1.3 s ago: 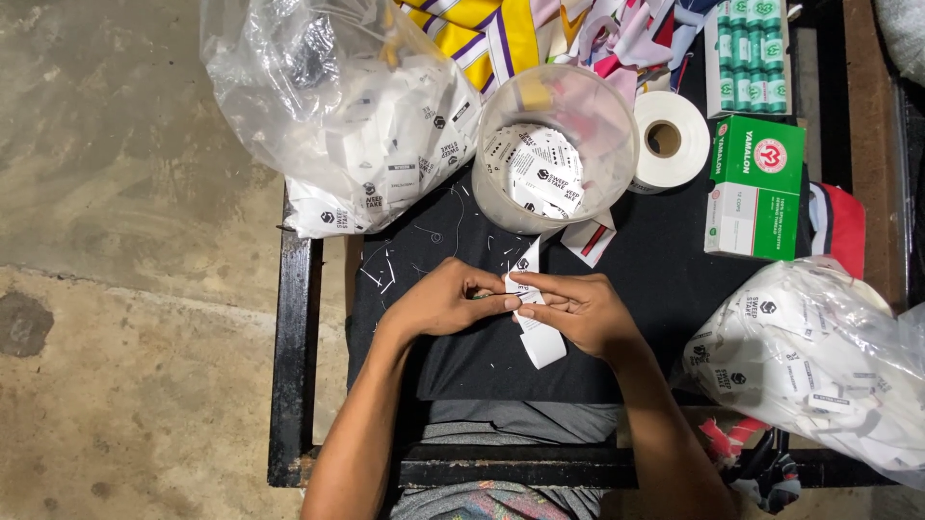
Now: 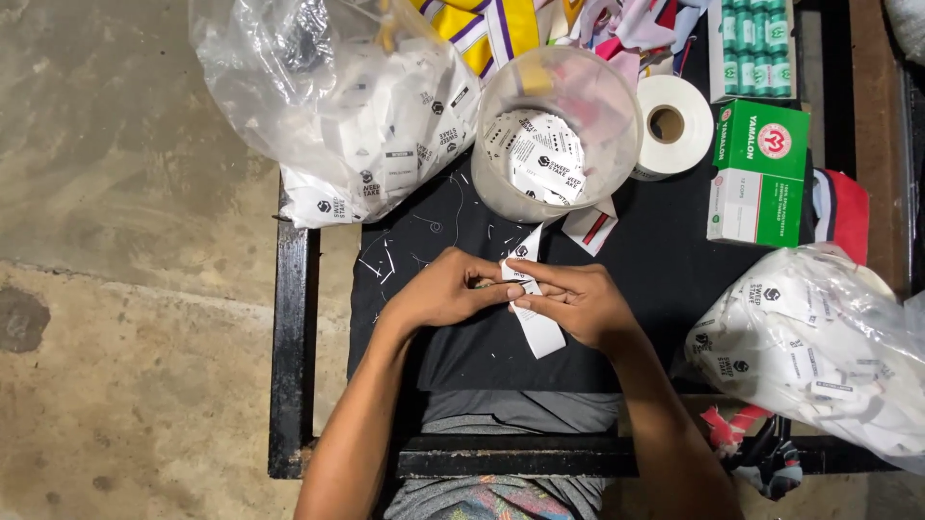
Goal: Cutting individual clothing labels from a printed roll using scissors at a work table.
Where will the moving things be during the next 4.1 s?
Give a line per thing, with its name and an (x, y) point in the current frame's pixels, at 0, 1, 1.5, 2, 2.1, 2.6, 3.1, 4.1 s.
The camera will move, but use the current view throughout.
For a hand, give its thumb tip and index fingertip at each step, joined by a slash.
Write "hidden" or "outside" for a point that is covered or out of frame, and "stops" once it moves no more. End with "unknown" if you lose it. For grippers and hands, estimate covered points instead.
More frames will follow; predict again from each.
right hand: (526, 304)/(513, 265) (524, 305)/(513, 260) (531, 303)/(518, 262) (525, 304)/(513, 265) (524, 304)/(513, 264) (523, 306)/(511, 263) (522, 307)/(513, 261) (533, 292)/(542, 229)

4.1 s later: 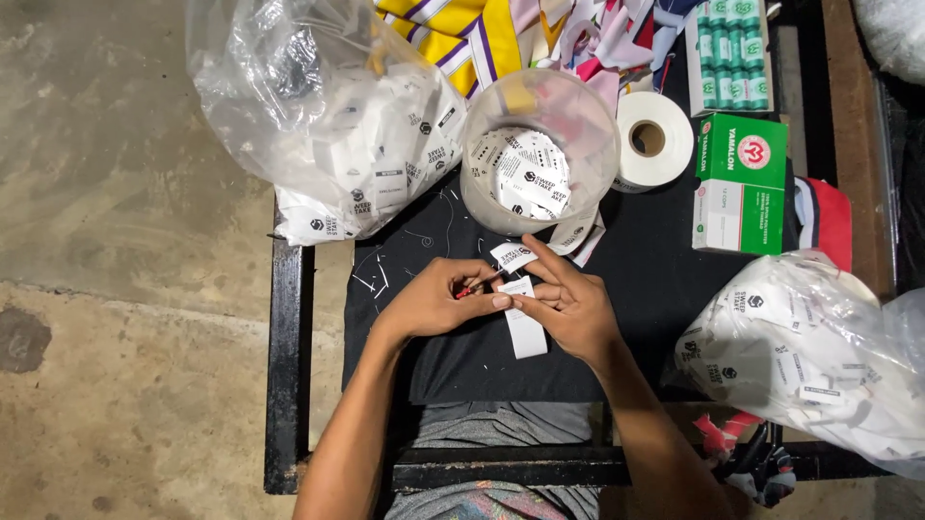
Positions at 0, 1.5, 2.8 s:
white printed label strip: (519, 303) (504, 317) (486, 321)
small thread snips: (474, 285) (559, 295) (553, 281)
right hand: (522, 303)/(529, 242) (530, 310)/(524, 298) (520, 284)/(524, 279)

